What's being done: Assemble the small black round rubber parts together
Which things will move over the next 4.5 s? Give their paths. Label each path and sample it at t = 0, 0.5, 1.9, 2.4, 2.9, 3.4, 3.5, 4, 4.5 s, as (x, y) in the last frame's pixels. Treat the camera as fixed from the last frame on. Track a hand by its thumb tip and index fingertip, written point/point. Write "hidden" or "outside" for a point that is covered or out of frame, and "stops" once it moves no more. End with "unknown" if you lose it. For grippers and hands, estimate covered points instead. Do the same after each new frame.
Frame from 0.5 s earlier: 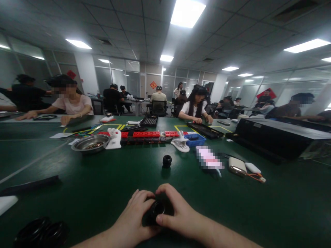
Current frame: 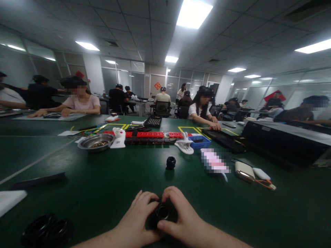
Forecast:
right hand: (162, 226)/(160, 203) (165, 228)/(157, 208) (170, 228)/(154, 203) (162, 231)/(152, 209) (163, 231)/(155, 204) (166, 230)/(159, 196) (162, 232)/(162, 202) (163, 226)/(163, 204) (164, 224)/(159, 208)

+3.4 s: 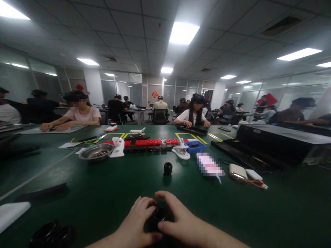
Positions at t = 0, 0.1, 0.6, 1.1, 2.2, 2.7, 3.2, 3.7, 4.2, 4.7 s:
right hand: (162, 229)/(156, 198) (159, 232)/(159, 204) (160, 227)/(160, 206) (161, 225)/(155, 210) (163, 224)/(154, 202) (159, 229)/(156, 201) (161, 225)/(154, 208) (164, 226)/(153, 207) (164, 222)/(154, 200) (164, 229)/(152, 206)

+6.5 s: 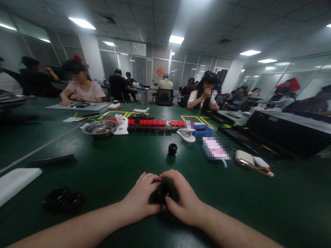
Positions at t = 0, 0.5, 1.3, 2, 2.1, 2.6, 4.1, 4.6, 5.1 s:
right hand: (169, 198)/(162, 178) (169, 200)/(162, 178) (159, 200)/(161, 183) (169, 199)/(159, 184) (166, 197)/(163, 181) (163, 205)/(164, 180) (167, 198)/(162, 174) (167, 201)/(163, 171) (164, 200)/(162, 172)

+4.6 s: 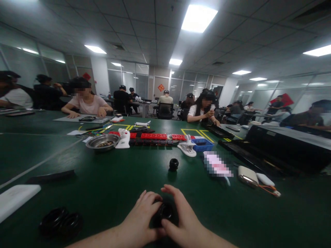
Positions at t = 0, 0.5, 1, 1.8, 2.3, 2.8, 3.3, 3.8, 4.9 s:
right hand: (169, 225)/(164, 189) (166, 222)/(164, 190) (165, 220)/(166, 189) (170, 223)/(164, 195) (166, 220)/(166, 194) (167, 219)/(168, 200) (165, 226)/(164, 202) stops

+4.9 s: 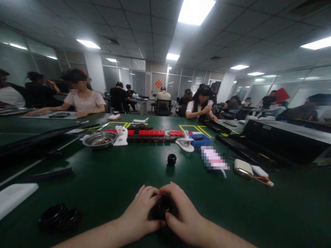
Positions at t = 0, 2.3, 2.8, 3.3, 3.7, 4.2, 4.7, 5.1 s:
black round rubber part: (164, 206) (100, 173) (68, 190) stops
black round rubber part: (172, 160) (172, 160) (172, 160) (171, 161) (168, 200) (165, 206) (165, 210) (166, 211)
right hand: (170, 215)/(160, 194) (101, 172)/(105, 168) (57, 202)/(76, 174) (166, 156)/(166, 153) (160, 202)/(161, 198) (157, 219)/(160, 199) (166, 220)/(162, 203) (164, 223)/(164, 206)

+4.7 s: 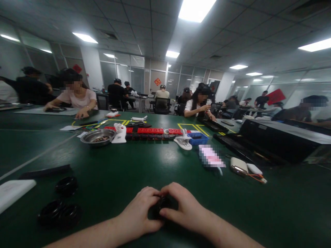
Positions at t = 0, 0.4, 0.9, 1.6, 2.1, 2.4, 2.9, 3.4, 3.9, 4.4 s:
left hand: (160, 222)/(167, 208) (160, 221)/(166, 206) (160, 215)/(165, 201) (161, 216)/(164, 200) (163, 220)/(164, 199) (164, 225)/(158, 204) (162, 224)/(162, 203) (162, 229)/(163, 200) (163, 226)/(163, 204) (162, 221)/(164, 200)
right hand: (164, 215)/(161, 199) (163, 217)/(163, 202) (165, 209)/(161, 195) (166, 210)/(162, 184) (164, 209)/(162, 188) (157, 210)/(163, 200) (162, 211)/(161, 197) (165, 209)/(156, 195) (165, 211)/(158, 190) (164, 208)/(163, 186)

